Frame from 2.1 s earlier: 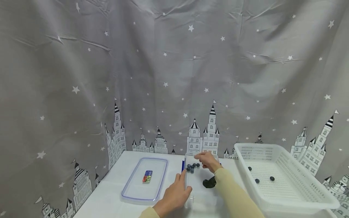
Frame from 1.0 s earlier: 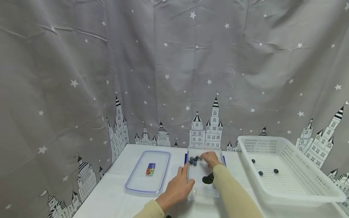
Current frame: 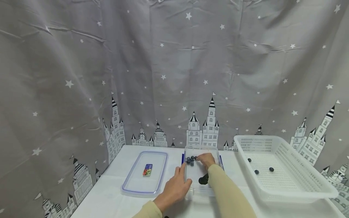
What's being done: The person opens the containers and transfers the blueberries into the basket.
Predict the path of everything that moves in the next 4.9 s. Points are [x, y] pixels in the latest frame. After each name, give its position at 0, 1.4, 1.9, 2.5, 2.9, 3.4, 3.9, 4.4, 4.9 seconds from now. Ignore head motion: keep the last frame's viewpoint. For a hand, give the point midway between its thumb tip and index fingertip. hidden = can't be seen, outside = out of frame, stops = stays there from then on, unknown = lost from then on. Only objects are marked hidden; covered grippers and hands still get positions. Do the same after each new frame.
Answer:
blueberry: [195, 158] [195, 160] [196, 160] [194, 155] [199, 149] [212, 145] [230, 139] [243, 143] [254, 154]
right hand: [191, 159] [192, 161] [193, 160] [188, 155] [192, 150] [206, 145] [224, 139] [237, 143] [251, 155]

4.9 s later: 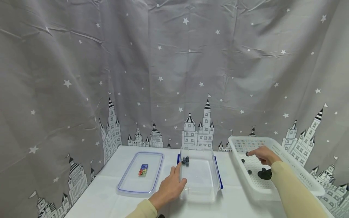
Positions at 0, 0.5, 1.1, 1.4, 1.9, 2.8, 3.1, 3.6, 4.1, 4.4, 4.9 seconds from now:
blueberry: [247, 154] [253, 163] [255, 168] stops
right hand: [244, 155] [251, 163] [243, 155] [227, 145] [202, 145] [184, 158] [184, 160] [184, 163] stops

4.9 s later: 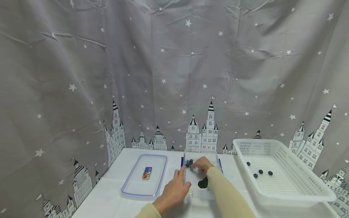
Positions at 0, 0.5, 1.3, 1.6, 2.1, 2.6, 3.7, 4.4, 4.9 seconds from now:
blueberry: [191, 167] [191, 161] [210, 146] [222, 143] [241, 146] [254, 156] hidden hidden hidden
right hand: [187, 166] [186, 161] [204, 145] [216, 142] [235, 146] [249, 158] [252, 162] [224, 149] [204, 148]

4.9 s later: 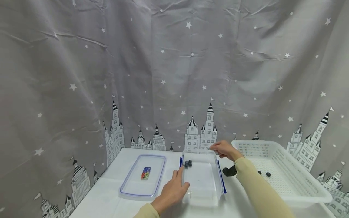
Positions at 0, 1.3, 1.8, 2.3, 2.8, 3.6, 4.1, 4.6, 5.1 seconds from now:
blueberry: [190, 165] [190, 165] [190, 165] [190, 165] [190, 165] [191, 159] [199, 148] [215, 146] [233, 148]
right hand: [203, 149] [186, 159] [185, 162] [184, 164] [184, 165] [186, 159] [194, 150] [209, 147] [227, 149]

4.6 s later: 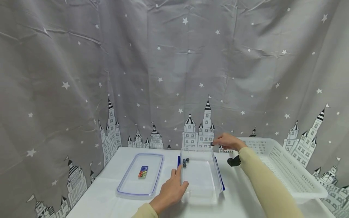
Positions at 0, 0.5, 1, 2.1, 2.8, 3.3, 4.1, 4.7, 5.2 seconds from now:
blueberry: [212, 144] [231, 146] [248, 154] [248, 166] stops
right hand: [207, 146] [224, 147] [243, 155] [246, 161] [218, 145] [199, 146] [183, 154] [180, 162] [180, 164]

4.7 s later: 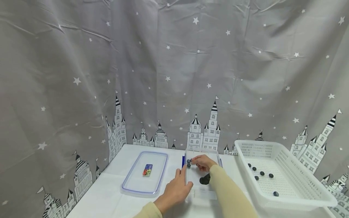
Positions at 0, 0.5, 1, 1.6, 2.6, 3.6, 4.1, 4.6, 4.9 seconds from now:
blueberry: [189, 165] [189, 165] [189, 165] [189, 166] [189, 165] [200, 153] [215, 144] [236, 142] [248, 148]
right hand: [185, 162] [185, 164] [184, 166] [183, 167] [184, 167] [194, 154] [209, 144] [230, 142] [242, 149]

